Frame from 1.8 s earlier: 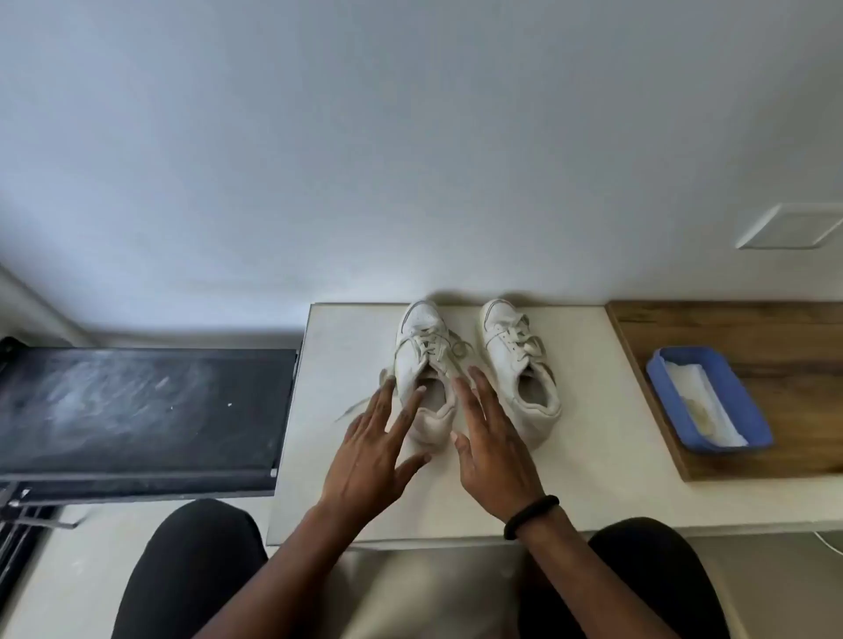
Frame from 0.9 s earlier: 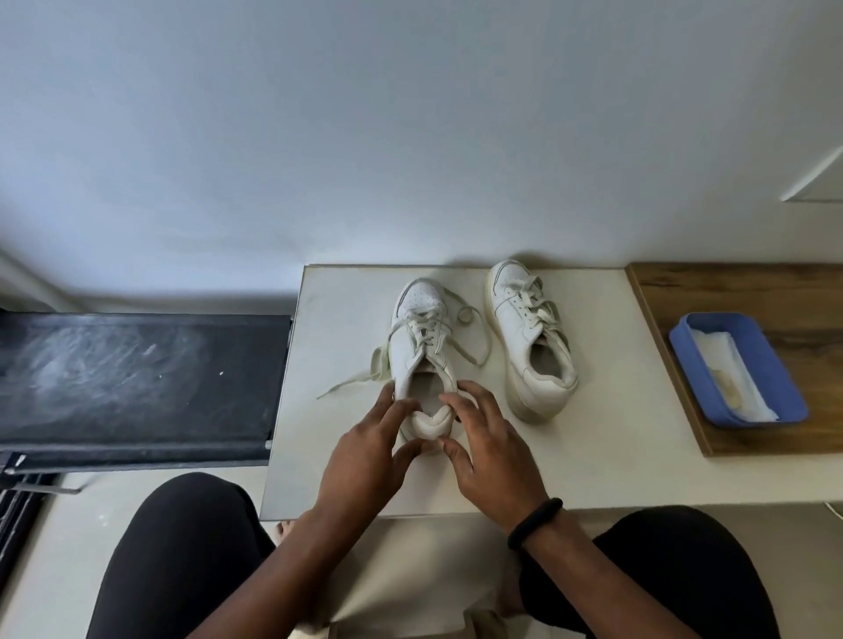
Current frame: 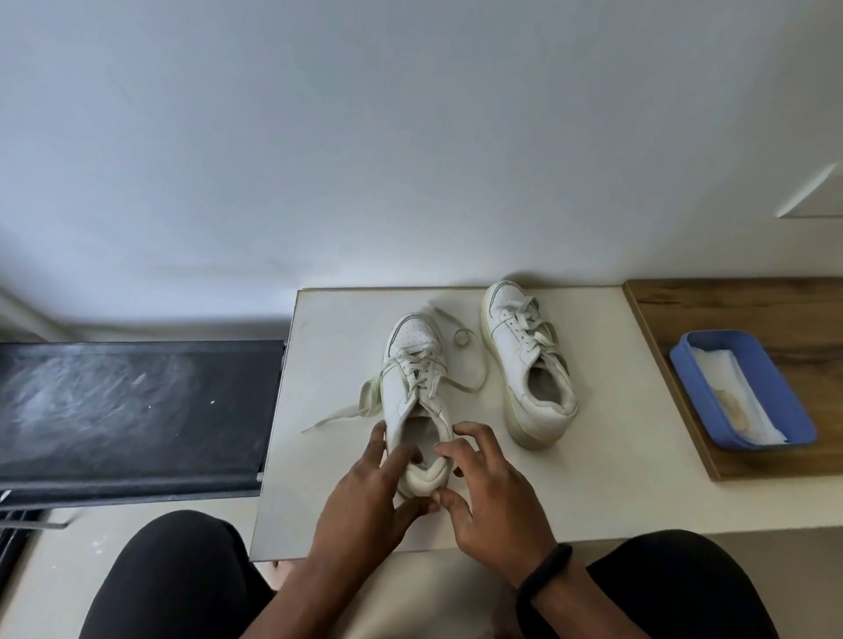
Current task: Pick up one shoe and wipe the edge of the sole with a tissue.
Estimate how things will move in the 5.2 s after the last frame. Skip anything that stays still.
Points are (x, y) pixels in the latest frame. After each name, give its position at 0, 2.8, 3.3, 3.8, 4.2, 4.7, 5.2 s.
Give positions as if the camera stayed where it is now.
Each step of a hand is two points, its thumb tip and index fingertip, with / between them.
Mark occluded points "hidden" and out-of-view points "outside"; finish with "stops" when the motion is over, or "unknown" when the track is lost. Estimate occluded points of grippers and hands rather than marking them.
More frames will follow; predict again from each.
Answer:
white sneaker: (416, 401) (515, 334) (673, 331) (664, 337) (639, 326) (440, 324) (397, 356)
crumpled stained tissue: (731, 410) (731, 410) (731, 410) (740, 401) (765, 348) (548, 330) (441, 396)
left hand: (438, 506)/(418, 463) (517, 408)/(506, 376) (650, 387)/(660, 338) (631, 394)/(653, 355) (608, 390)/(646, 366) (443, 415)/(438, 386) (397, 450)/(412, 449)
right hand: (435, 496)/(435, 453) (630, 392)/(617, 390) (752, 418)/(736, 390) (743, 396)/(738, 388) (753, 354)/(760, 343) (540, 332)/(556, 318) (465, 390)/(441, 382)

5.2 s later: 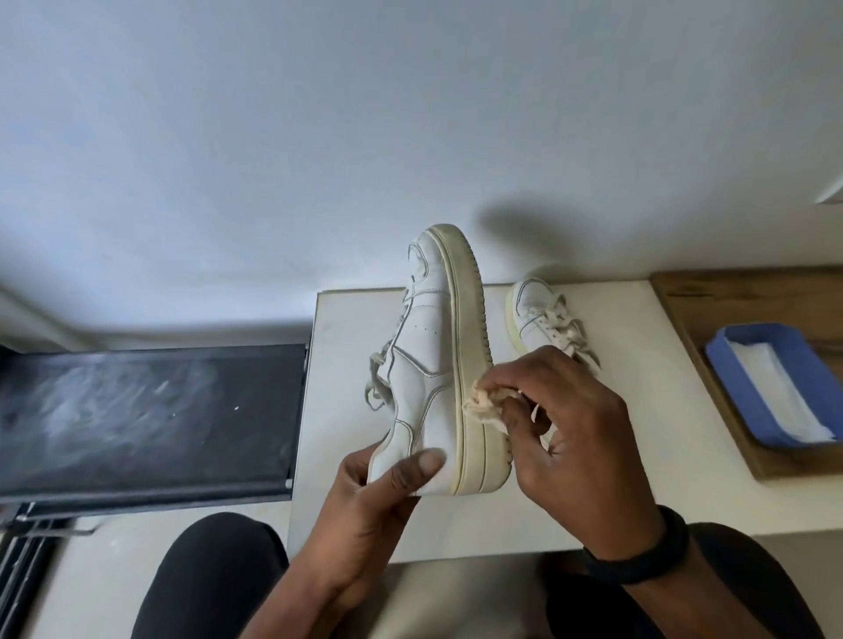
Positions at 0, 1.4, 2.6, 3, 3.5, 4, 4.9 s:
white sneaker: (439, 362) (440, 380) (451, 400) (436, 394) (424, 415) (416, 402) (437, 426)
crumpled stained tissue: (489, 404) (519, 454) (489, 478) (484, 495) (468, 510) (454, 526) (488, 480)
left hand: (444, 461)/(457, 459) (452, 471)/(463, 451) (457, 488)/(473, 467) (453, 450)/(384, 432) (433, 443)/(425, 428) (433, 449)/(407, 429) (449, 471)/(430, 444)
right hand: (511, 397)/(487, 389) (536, 466)/(535, 457) (506, 476)/(498, 468) (502, 496)/(487, 490) (487, 511)/(476, 503) (473, 521)/(462, 504) (514, 482)/(503, 466)

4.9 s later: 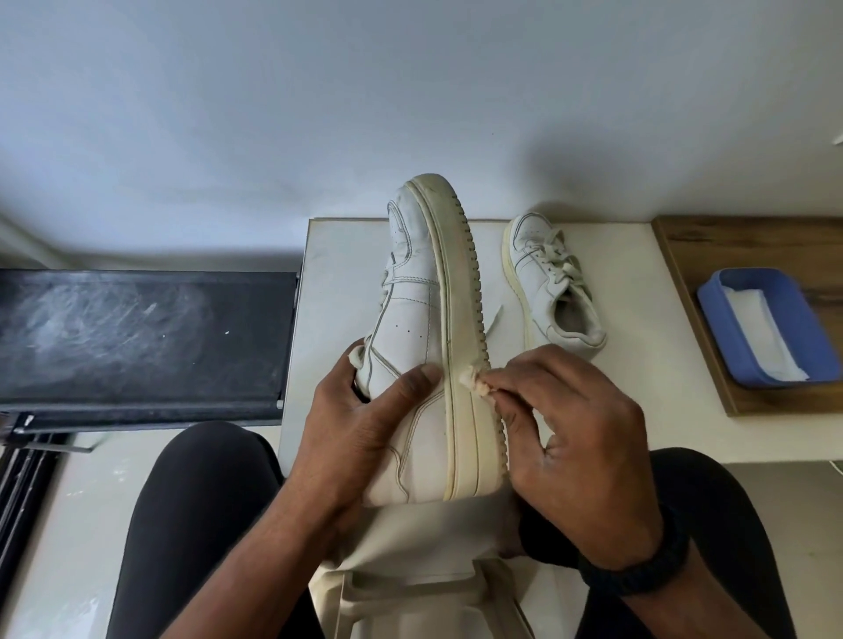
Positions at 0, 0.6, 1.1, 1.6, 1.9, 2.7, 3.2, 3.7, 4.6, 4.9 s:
white sneaker: (428, 336) (428, 337) (447, 351) (440, 344) (438, 346) (448, 308) (484, 161) (470, 203) (460, 145) outside
crumpled stained tissue: (476, 381) (461, 429) (494, 372) (489, 412) (481, 427) (483, 291) (536, 126) (520, 108) (503, 110) outside
left hand: (438, 376)/(419, 355) (439, 377)/(416, 359) (450, 384)/(432, 364) (444, 381)/(423, 368) (444, 381)/(423, 365) (451, 346)/(434, 325) (484, 210)/(464, 193) (475, 235)/(454, 217) (465, 218)/(443, 186) (438, 39)/outside
right hand: (501, 389)/(491, 375) (485, 426)/(456, 422) (513, 377)/(502, 363) (507, 402)/(481, 406) (502, 414)/(474, 421) (518, 292)/(490, 288) (556, 147)/(544, 94) (557, 119)/(532, 106) (556, 96)/(520, 102) outside

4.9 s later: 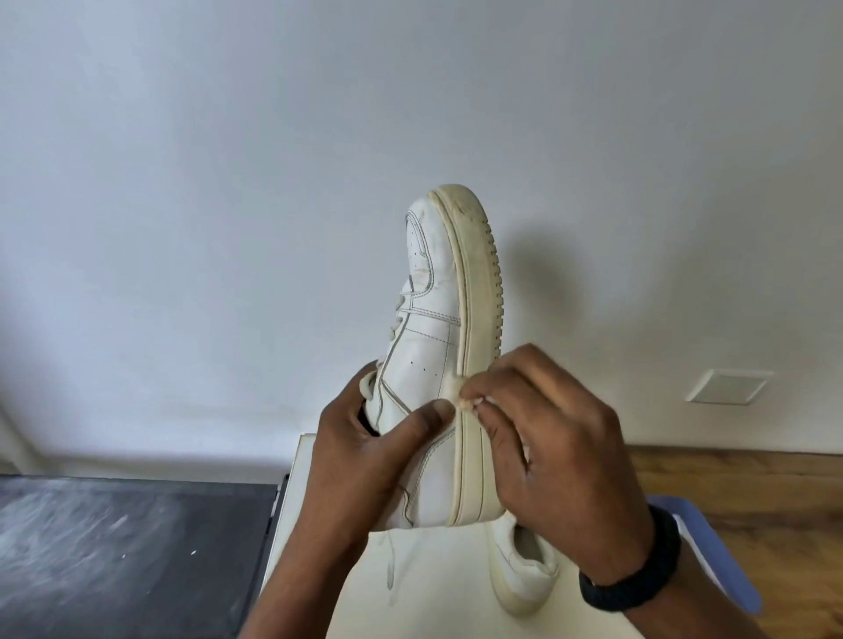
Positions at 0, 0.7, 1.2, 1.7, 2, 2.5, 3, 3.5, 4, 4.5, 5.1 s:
white sneaker: (439, 356) (519, 411) (512, 455) (468, 460) (444, 465) (451, 473) (447, 469) (450, 468) (460, 458) (480, 462) (488, 471)
crumpled stained tissue: (460, 394) (565, 373) (569, 446) (526, 404) (469, 451) (474, 443) (476, 433) (477, 435) (508, 424) (549, 415) (562, 407)
left hand: (441, 416)/(428, 386) (535, 528)/(490, 400) (549, 528)/(492, 460) (478, 510)/(445, 474) (452, 510)/(427, 481) (457, 522)/(436, 486) (448, 526)/(428, 492) (449, 534)/(429, 491) (448, 526)/(421, 461) (452, 537)/(426, 460) (447, 545)/(435, 467)
right hand: (489, 393)/(471, 392) (619, 370)/(585, 373) (625, 441)/(599, 444) (570, 410)/(550, 410) (501, 445)/(482, 446) (508, 440)/(491, 442) (519, 434)/(494, 437) (515, 429)/(491, 433) (547, 413)/(520, 421) (578, 404)/(557, 413) (573, 397)/(565, 405)

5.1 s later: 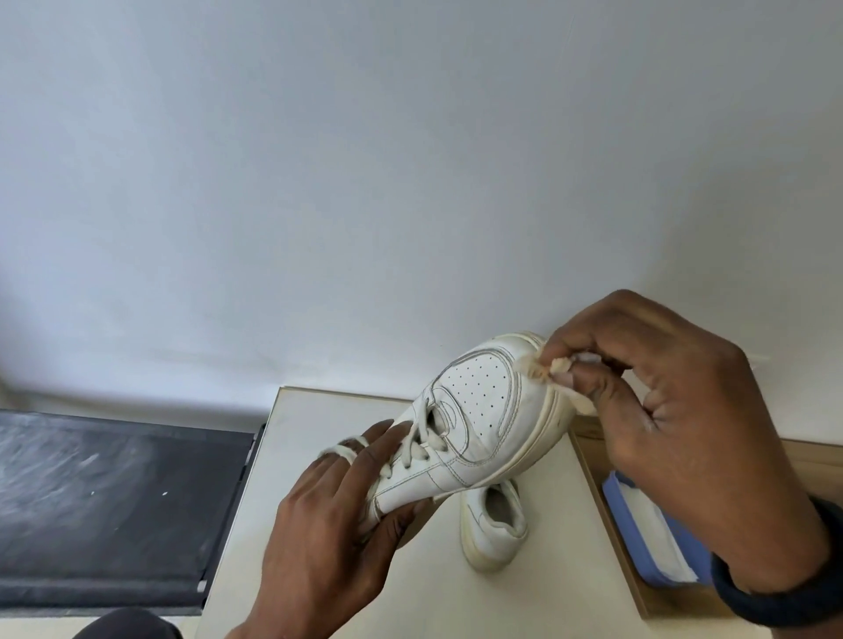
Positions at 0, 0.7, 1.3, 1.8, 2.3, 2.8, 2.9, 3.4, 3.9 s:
white sneaker: (461, 432) (490, 451) (478, 444) (449, 430) (449, 434) (438, 423) (429, 447) (380, 487) (364, 493)
crumpled stained tissue: (544, 368) (558, 353) (564, 357) (622, 457) (564, 438) (537, 484) (513, 528) (489, 602) (457, 587)
left hand: (410, 504)/(404, 425) (437, 503)/(429, 440) (427, 504)/(420, 435) (397, 483)/(391, 424) (409, 486)/(366, 405) (326, 426)/(405, 469) (339, 412)/(406, 443) (361, 433)/(384, 440) (362, 439)/(382, 448)
right hand: (557, 358)/(547, 366) (563, 349)/(560, 353) (563, 351)/(564, 355) (598, 375)/(581, 444) (483, 418)/(556, 442) (477, 432)/(534, 462) (450, 474)/(506, 489) (418, 611)/(446, 562) (456, 592)/(453, 571)

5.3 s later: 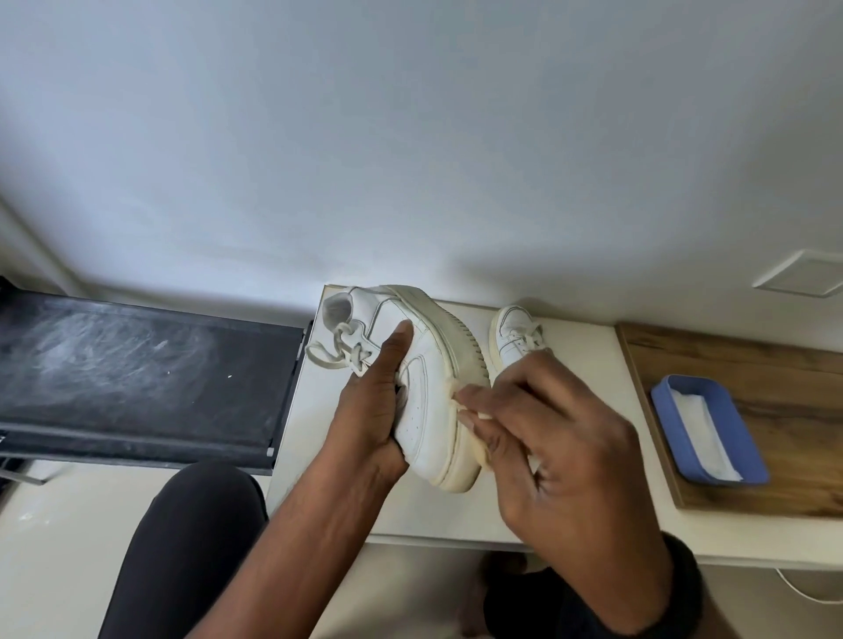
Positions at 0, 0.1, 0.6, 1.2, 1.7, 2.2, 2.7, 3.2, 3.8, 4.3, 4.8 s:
white sneaker: (419, 375) (416, 378) (425, 378) (417, 370) (418, 366) (418, 360) (436, 382) (424, 383) (417, 383) (421, 382) (422, 377)
crumpled stained tissue: (472, 422) (464, 423) (482, 407) (474, 407) (477, 409) (487, 408) (475, 467) (462, 456) (454, 458) (459, 432) (452, 445)
left hand: (419, 323)/(433, 345) (418, 324)/(435, 347) (423, 332)/(435, 338) (415, 325)/(430, 333) (413, 320)/(432, 333) (411, 312)/(429, 325) (433, 327)/(455, 338) (418, 319)/(446, 337) (403, 320)/(439, 338) stops
right hand: (476, 403)/(466, 387) (473, 437)/(460, 400) (484, 400)/(484, 386) (474, 405)/(488, 399) (478, 403)/(490, 394) (488, 398)/(498, 398) (476, 459)/(477, 457) (465, 452)/(468, 445) (468, 455)/(462, 448) (466, 438)/(464, 426) (473, 453)/(455, 437)

